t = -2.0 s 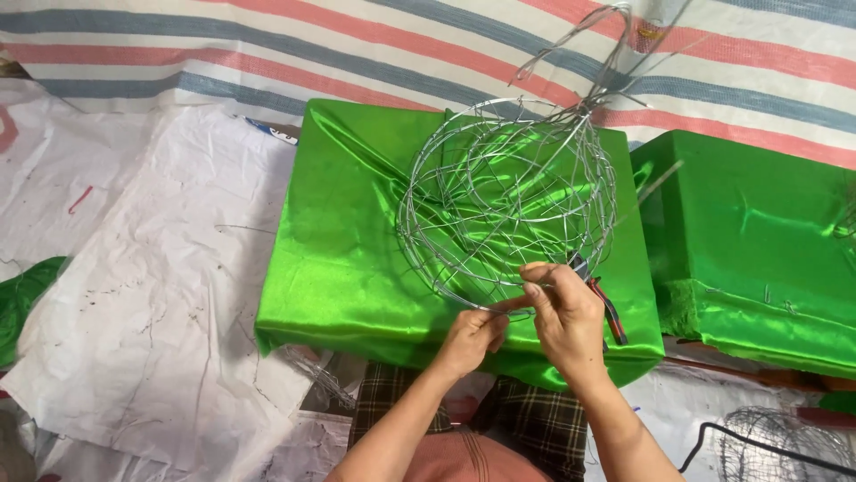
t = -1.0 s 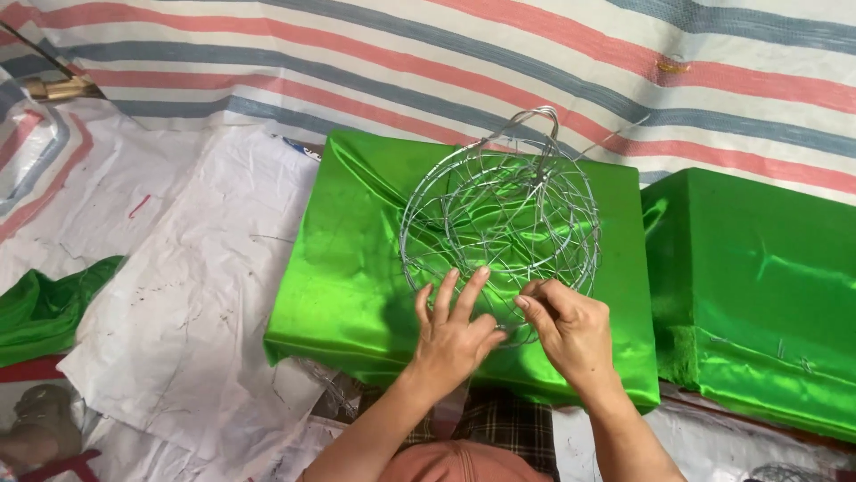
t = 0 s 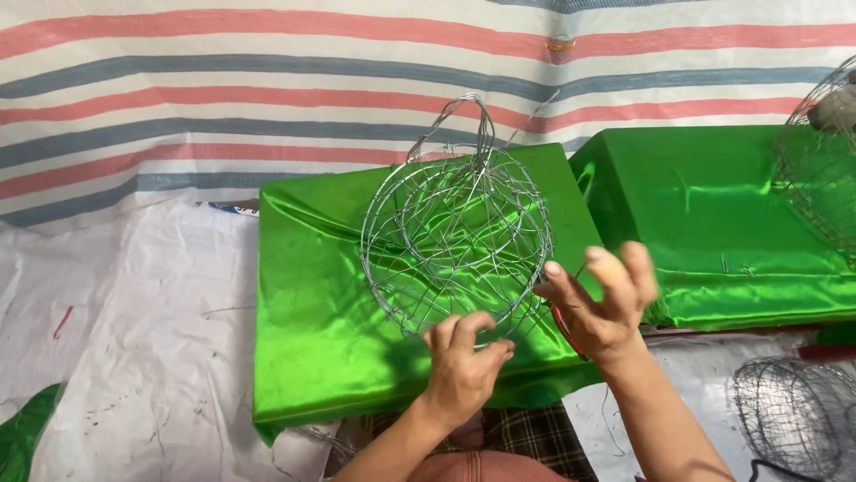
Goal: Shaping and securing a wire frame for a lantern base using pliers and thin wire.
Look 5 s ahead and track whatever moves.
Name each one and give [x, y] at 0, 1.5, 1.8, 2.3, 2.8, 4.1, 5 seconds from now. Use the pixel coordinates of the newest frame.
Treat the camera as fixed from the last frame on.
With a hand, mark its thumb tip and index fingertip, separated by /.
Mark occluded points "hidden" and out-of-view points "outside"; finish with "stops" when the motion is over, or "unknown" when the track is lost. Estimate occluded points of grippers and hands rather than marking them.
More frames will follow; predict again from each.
thin binding wire strand: [551, 295] [495, 324] [483, 323] [483, 366] [485, 370] [474, 359] [467, 359]
left hand: [513, 342]/[511, 343] [515, 353]/[503, 360] [503, 343]/[489, 346] [485, 327]/[484, 300] [498, 333]/[480, 284] [475, 317]/[466, 325] [467, 321]/[460, 327]
right hand: [539, 273]/[546, 265] [480, 286]/[485, 294] [484, 296]/[478, 289] [505, 357]/[499, 342] [489, 363]/[493, 326] [479, 343]/[477, 317] [462, 359]/[457, 354]

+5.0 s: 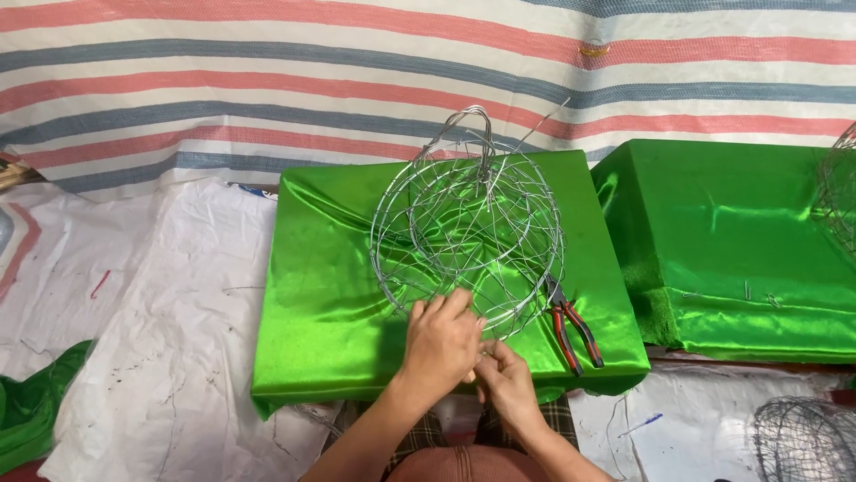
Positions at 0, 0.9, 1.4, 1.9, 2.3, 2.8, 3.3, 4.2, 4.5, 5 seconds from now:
thin binding wire strand: [479, 359] [476, 355] [475, 354] [477, 352] [476, 357] [481, 362] [475, 352] [476, 353] [473, 352] [506, 373]
left hand: [480, 321]/[473, 326] [489, 309]/[476, 289] [485, 302]/[484, 292] [492, 316]/[490, 286] [490, 314]/[490, 285] [496, 315]/[490, 287] [488, 316]/[501, 288] [492, 324]/[500, 290] [489, 320]/[492, 286] [487, 315]/[480, 306]
right hand: [474, 358]/[470, 353] [476, 349]/[467, 350] [478, 346]/[467, 346] [482, 343]/[470, 346] [481, 356]/[478, 344] [476, 327]/[478, 331] [500, 342]/[505, 355] [485, 332]/[499, 345] [500, 340]/[502, 353] [526, 396]/[539, 412]

